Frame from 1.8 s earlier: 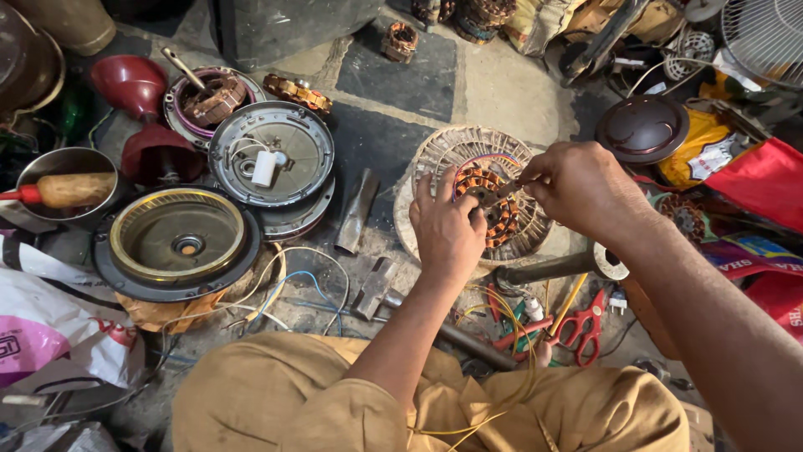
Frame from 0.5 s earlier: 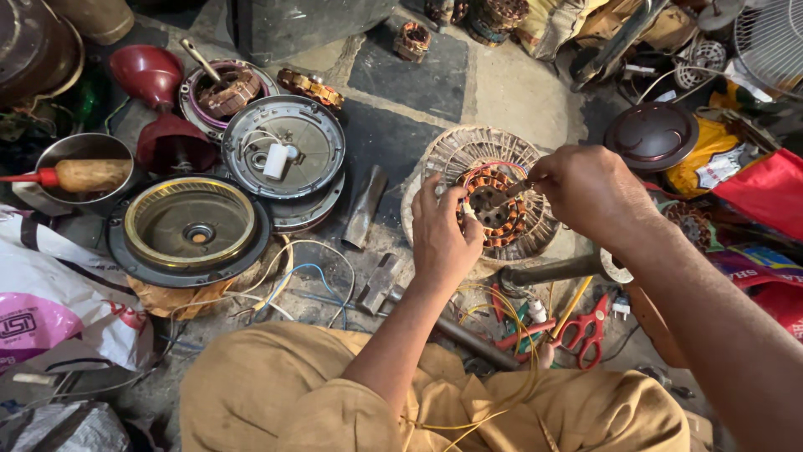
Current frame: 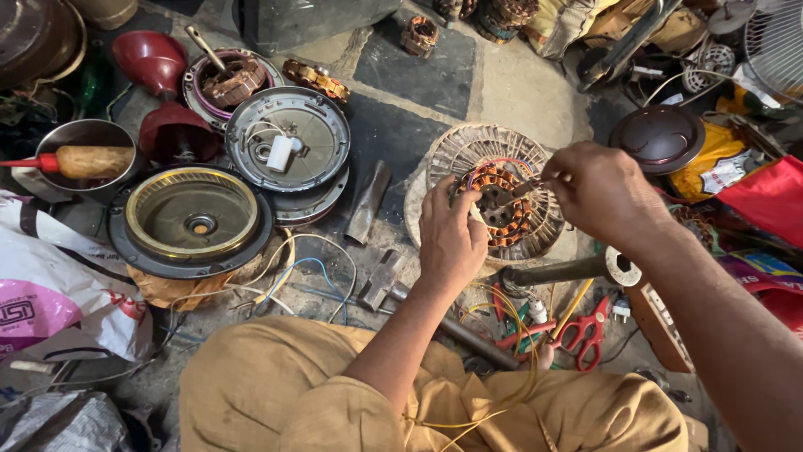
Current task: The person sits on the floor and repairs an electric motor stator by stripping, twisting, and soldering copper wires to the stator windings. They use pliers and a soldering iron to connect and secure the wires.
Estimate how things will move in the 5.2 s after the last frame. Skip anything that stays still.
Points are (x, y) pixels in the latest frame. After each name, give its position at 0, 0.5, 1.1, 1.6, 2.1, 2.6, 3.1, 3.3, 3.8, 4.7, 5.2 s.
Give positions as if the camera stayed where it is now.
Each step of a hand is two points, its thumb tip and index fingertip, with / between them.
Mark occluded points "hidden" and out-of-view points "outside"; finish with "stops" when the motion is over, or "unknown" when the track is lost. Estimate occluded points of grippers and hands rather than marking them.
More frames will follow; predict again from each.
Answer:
copper-wound stator with shaft and coloured leads: (496, 203) (493, 194) (493, 194) (503, 202) (498, 203) (675, 254) (542, 204) (499, 197) (498, 206) (509, 203) (509, 203)
thin red wire: (547, 180) (616, 207) (565, 279) (519, 293) (508, 295) (511, 297) (514, 300) (513, 291) (525, 280) (506, 262) (516, 251)
left hand: (471, 222)/(474, 192) (580, 218)/(573, 178) (440, 265)/(433, 245) (520, 200)/(496, 188) (516, 220)/(493, 190) (672, 294)/(670, 264) (544, 197)/(526, 177) (512, 188)/(498, 175) (514, 189)/(508, 174) (486, 248)/(485, 242) (455, 211)/(461, 218)
right hand: (556, 180)/(552, 173) (648, 223)/(651, 214) (591, 304)/(591, 293) (536, 312)/(534, 307) (524, 312)/(520, 310) (525, 314)/(525, 308) (528, 314)/(525, 312) (529, 308)/(527, 306) (540, 301)/(535, 298) (522, 269)/(522, 266) (538, 265)/(537, 260)

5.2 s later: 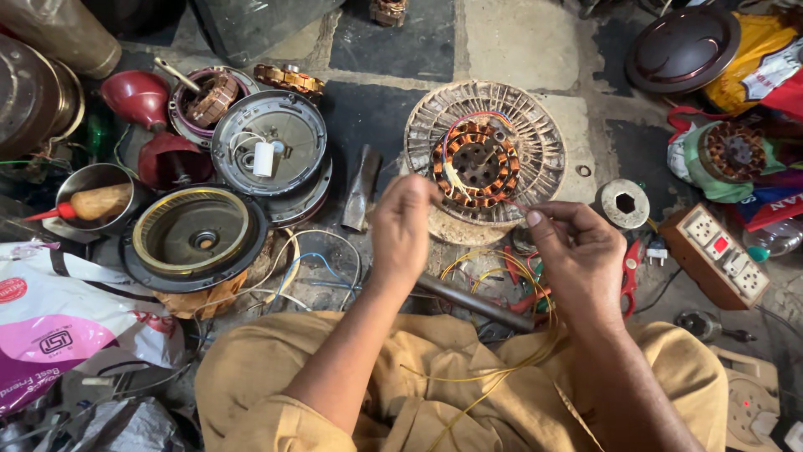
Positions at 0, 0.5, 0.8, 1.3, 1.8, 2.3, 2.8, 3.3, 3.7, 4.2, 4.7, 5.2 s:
thin red wire: (508, 208) (502, 204) (517, 161) (551, 138) (558, 130) (535, 155) (546, 162) (533, 172) (522, 168) (575, 132) stops
left hand: (429, 180)/(440, 185) (475, 202)/(470, 199) (485, 158)/(483, 152) (433, 160)/(424, 151) (455, 171)/(433, 160) (505, 164)/(502, 142) (481, 157)/(477, 139) (505, 176)/(508, 169) (489, 175)/(483, 164) (462, 174)/(438, 161) (471, 176)/(444, 159) (472, 177)/(444, 160)
right hand: (532, 219)/(533, 214) (526, 210)/(531, 211) (540, 171)/(542, 176) (574, 148)/(574, 147) (579, 133)/(587, 129) (556, 159)/(554, 159) (563, 168)/(567, 166) (549, 178)/(555, 173) (544, 179)/(545, 169) (601, 140)/(605, 131) (607, 141)/(606, 129) (604, 147)/(602, 134)

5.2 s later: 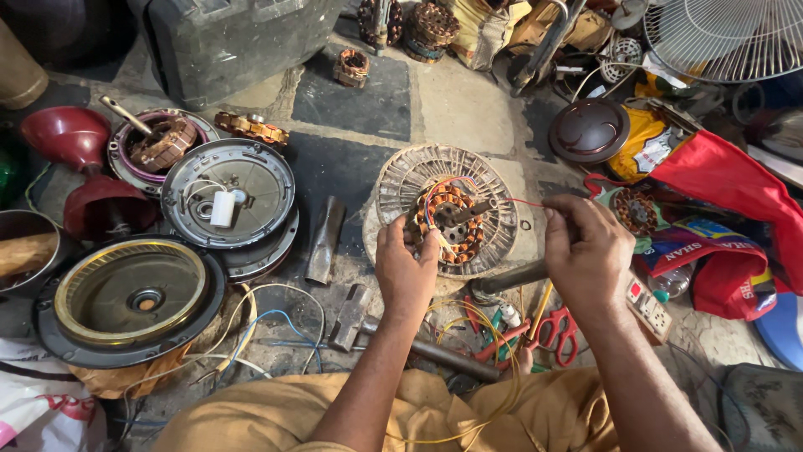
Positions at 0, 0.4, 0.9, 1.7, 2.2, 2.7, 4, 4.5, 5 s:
thin red wire: (527, 202) (522, 204) (506, 204) (507, 201) (506, 199) (514, 208) (550, 250) (533, 210) (540, 155)
left hand: (435, 234)/(407, 217) (436, 234)/(406, 217) (436, 234)/(410, 217) (438, 233)/(408, 217) (440, 232)/(410, 215) (443, 234)/(423, 215) (454, 236)/(432, 213) stops
right hand: (554, 214)/(551, 203) (547, 212)/(543, 202) (519, 206)/(520, 196) (518, 202)/(521, 196) (509, 207)/(519, 199) (518, 211)/(520, 201) (543, 218)/(545, 206) (542, 216)/(535, 204) (542, 209)/(535, 204)

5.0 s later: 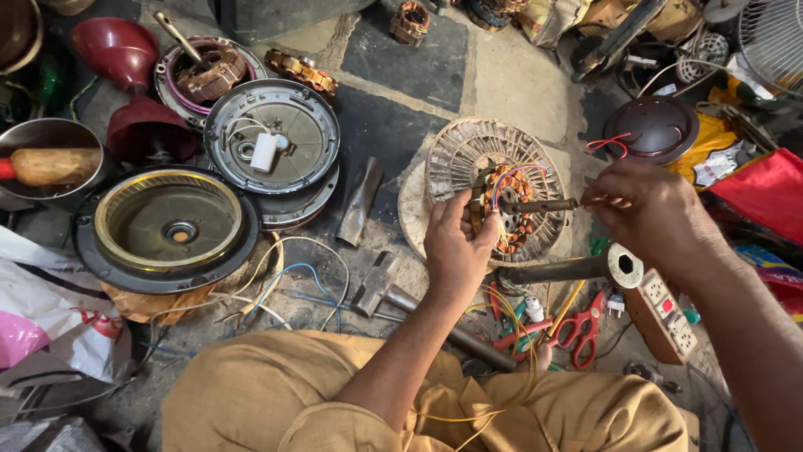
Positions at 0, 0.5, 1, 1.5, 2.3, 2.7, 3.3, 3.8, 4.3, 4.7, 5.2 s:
copper-wound stator with shaft and coloured leads: (504, 207) (503, 207) (499, 209) (503, 215) (506, 214) (506, 215) (503, 216) (483, 204) (493, 209) stops
thin red wire: (607, 147) (587, 188) (571, 196) (572, 244) (606, 183) (584, 200) (586, 208) (600, 244) (500, 297) (544, 290) (545, 312)
left hand: (495, 218)/(474, 191) (495, 219)/(475, 193) (491, 219)/(469, 193) (500, 219)/(483, 190) (506, 219)/(487, 188) (505, 221)/(484, 189) (501, 219)/(481, 189) (454, 201)/(439, 182) (494, 271)/(497, 264) (443, 230)/(440, 194) (505, 332)/(501, 318)
right hand: (596, 206)/(590, 199) (593, 211)/(592, 197) (586, 206)/(585, 192) (591, 235)/(597, 228) (599, 230)/(601, 221) (597, 230)/(597, 217) (593, 232)/(598, 221) (644, 257)/(646, 247) (510, 316)/(507, 306) (577, 320)/(577, 312) (576, 321)/(573, 310)

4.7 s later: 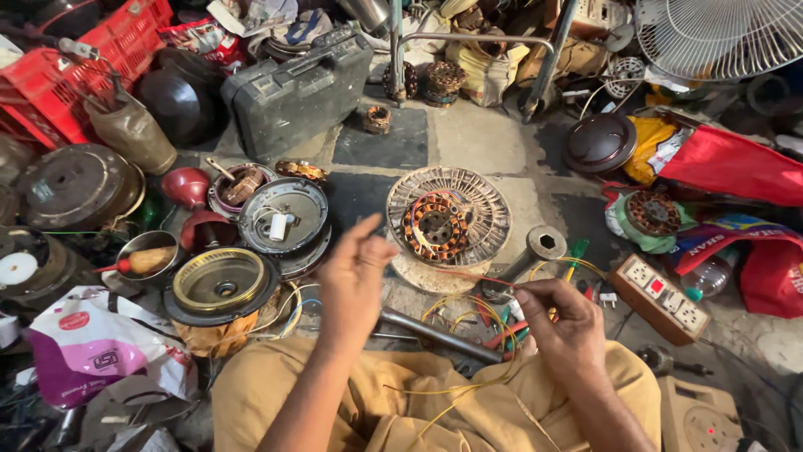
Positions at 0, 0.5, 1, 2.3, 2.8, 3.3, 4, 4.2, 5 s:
thin red wire: (489, 279) (491, 295) hidden (452, 287) (473, 264) (478, 270) (498, 222) (507, 214) (536, 220)
left hand: (381, 241)/(378, 219) (452, 311)/(450, 303) (452, 316)/(442, 306) (430, 293)/(425, 288) (441, 280)/(422, 245) (464, 268)/(462, 263) (412, 234)/(405, 235) (426, 240)/(419, 242) (440, 242)/(434, 242)
right hand: (520, 297)/(522, 291) (525, 300)/(525, 293) (462, 315)/(458, 303) (474, 280)/(473, 297) (503, 265)/(499, 277) (496, 270)/(492, 285) (518, 228)/(524, 226) (526, 221)/(531, 219) (552, 223)/(557, 225)

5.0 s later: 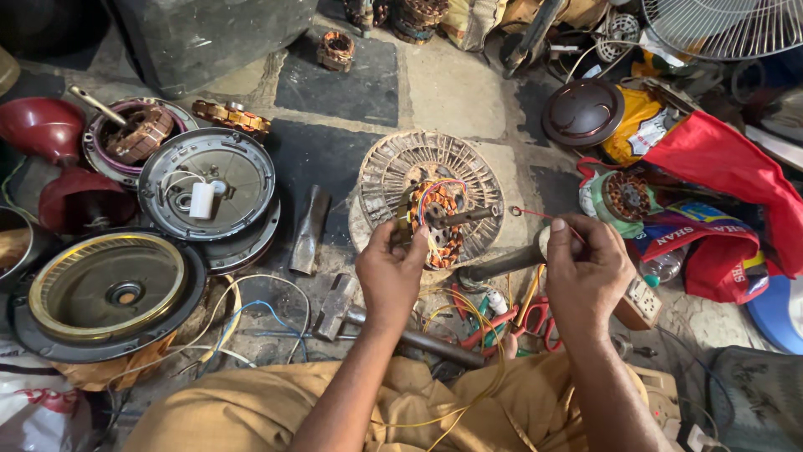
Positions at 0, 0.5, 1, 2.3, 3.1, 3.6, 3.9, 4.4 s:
thin red wire: (540, 215) (528, 215) (515, 217) (519, 214) (506, 203) stops
left hand: (422, 230)/(412, 228) (424, 233)/(415, 229) (430, 234)/(419, 226) (444, 233)/(429, 224) (431, 229)/(421, 222) (428, 228)/(419, 226) stops
right hand: (560, 222)/(564, 223) (543, 224)/(548, 223) (528, 220)/(534, 217) (523, 217)/(531, 209) (511, 203)/(513, 200) stops

